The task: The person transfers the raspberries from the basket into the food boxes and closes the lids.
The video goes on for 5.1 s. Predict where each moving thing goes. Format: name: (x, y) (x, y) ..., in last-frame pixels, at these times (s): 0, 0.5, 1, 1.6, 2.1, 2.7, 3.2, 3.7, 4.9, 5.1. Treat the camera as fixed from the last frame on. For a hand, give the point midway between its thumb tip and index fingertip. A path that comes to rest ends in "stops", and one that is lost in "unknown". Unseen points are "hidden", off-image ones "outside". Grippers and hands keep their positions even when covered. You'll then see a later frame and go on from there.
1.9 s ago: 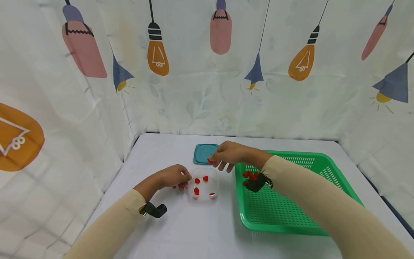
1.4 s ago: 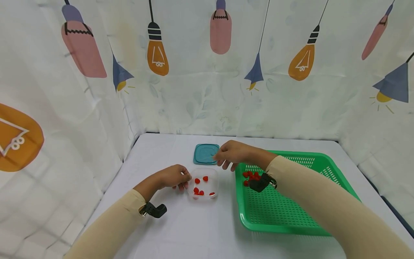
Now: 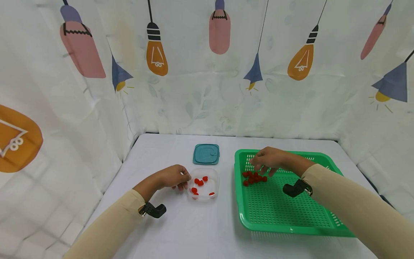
right hand: (246, 165) (255, 171) (261, 175) (260, 178) (260, 177) (262, 179) (261, 181) (260, 181) (262, 175) (261, 173)

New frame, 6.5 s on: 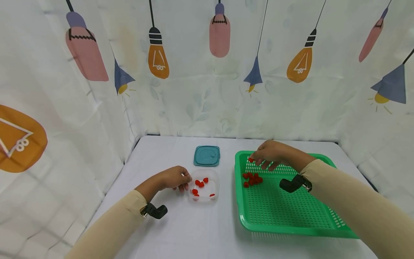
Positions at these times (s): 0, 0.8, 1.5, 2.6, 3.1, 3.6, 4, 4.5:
red raspberry: (251, 160) (235, 157) (221, 159) (211, 181) stops
right hand: (247, 160) (231, 158) (216, 160) (213, 165) (227, 164) (239, 167) (246, 170) (253, 176)

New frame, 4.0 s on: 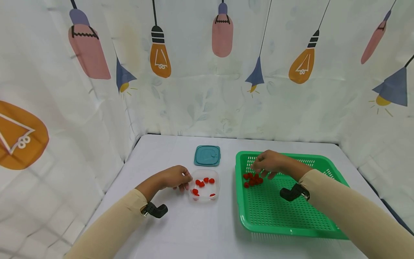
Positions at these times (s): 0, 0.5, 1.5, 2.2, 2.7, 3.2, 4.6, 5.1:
red raspberry: (260, 181) (260, 181) (260, 181) (260, 180) (261, 180) (261, 176) (254, 163) (247, 161)
right hand: (247, 170) (254, 176) (257, 181) (259, 183) (257, 184) (257, 178) (250, 166) (244, 164)

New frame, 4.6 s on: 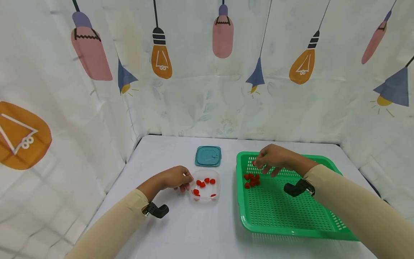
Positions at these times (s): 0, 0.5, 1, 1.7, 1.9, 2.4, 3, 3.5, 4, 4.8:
red raspberry: (255, 163) (248, 161) (240, 160) (228, 161) (225, 162) (216, 164) (213, 170) (201, 180) stops
right hand: (251, 166) (245, 165) (237, 163) (225, 164) (221, 165) (212, 167) (207, 169) (216, 167) (230, 166) (246, 171)

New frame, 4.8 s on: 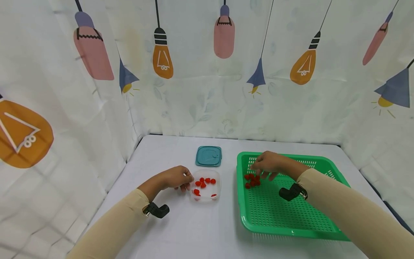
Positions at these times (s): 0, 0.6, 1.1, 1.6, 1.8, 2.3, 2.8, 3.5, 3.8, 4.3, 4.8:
red raspberry: (258, 183) (258, 183) (258, 183) (257, 183) (257, 183) (257, 183) (259, 181) (260, 172) (259, 169) (254, 165) (246, 162)
right hand: (247, 171) (252, 178) (254, 183) (255, 184) (255, 185) (255, 185) (256, 183) (256, 173) (255, 170) (249, 166) (241, 163)

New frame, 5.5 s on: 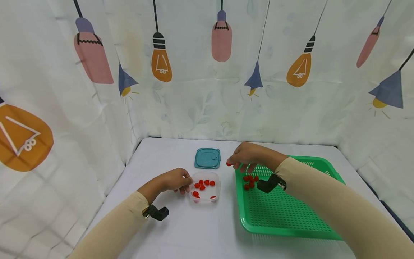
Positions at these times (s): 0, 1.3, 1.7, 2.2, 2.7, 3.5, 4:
red raspberry: (228, 164) (212, 192) stops
right hand: (225, 166) (221, 169) (233, 169) (242, 175) (246, 181) (248, 186) (248, 188)

